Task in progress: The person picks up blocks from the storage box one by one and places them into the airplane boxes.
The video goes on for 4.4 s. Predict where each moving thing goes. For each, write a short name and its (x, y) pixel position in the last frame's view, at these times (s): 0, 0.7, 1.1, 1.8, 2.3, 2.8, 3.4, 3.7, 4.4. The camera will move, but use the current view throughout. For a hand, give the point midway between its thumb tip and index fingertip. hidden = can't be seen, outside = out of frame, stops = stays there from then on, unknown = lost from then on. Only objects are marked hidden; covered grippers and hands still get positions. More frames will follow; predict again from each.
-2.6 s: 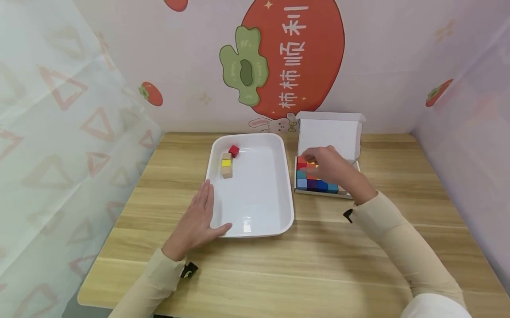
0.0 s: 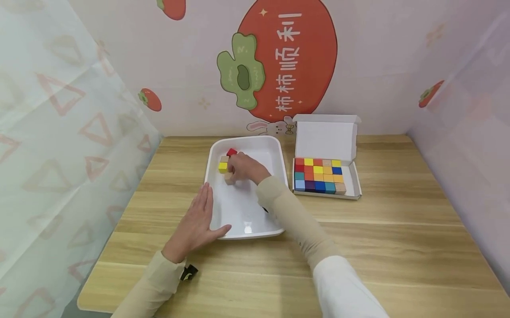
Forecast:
plain wooden cube: (229, 178) (257, 161) (300, 161) (347, 164) (345, 164) stops
right hand: (227, 178) (258, 163) (303, 163) (350, 165) (348, 170) (318, 158) (253, 150) (240, 152) (232, 156)

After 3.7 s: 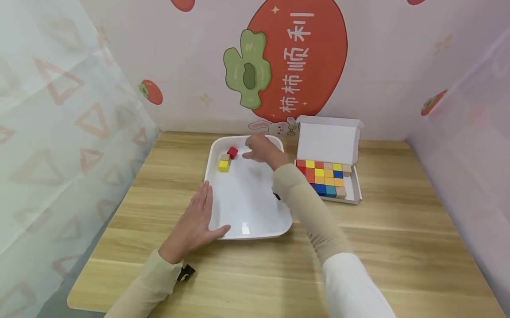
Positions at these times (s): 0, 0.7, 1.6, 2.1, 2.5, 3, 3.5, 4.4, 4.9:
red cube: (233, 153) (233, 152) (263, 143) (313, 155) (346, 168) (350, 175) stops
right hand: (243, 152) (233, 155) (264, 143) (317, 155) (350, 169) (355, 176) (352, 179) (267, 163) (239, 156)

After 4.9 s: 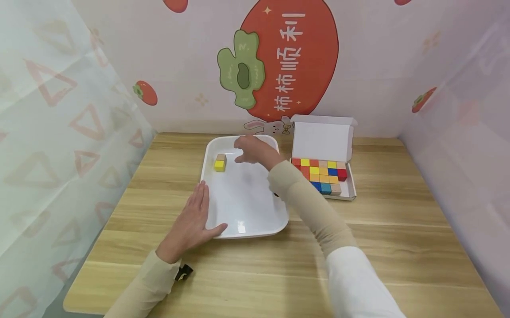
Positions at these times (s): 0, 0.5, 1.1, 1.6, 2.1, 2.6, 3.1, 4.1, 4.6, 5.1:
plain wooden cube: (221, 157) (221, 157) (223, 158) (238, 149) (268, 152) (320, 156) (347, 173) (343, 180) stops
right hand: (234, 156) (226, 160) (225, 159) (238, 151) (269, 154) (323, 159) (350, 175) (339, 177) (273, 159) (230, 158)

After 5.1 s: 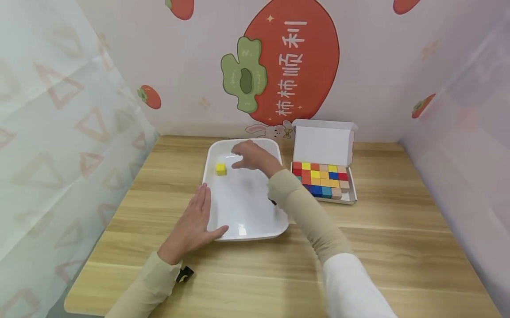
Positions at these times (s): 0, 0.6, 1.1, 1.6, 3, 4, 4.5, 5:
yellow cube: (221, 169) (221, 168) (231, 160) (271, 166) (346, 191) stops
right hand: (232, 161) (221, 171) (231, 163) (272, 169) (349, 193) (349, 193) (347, 190) (349, 184)

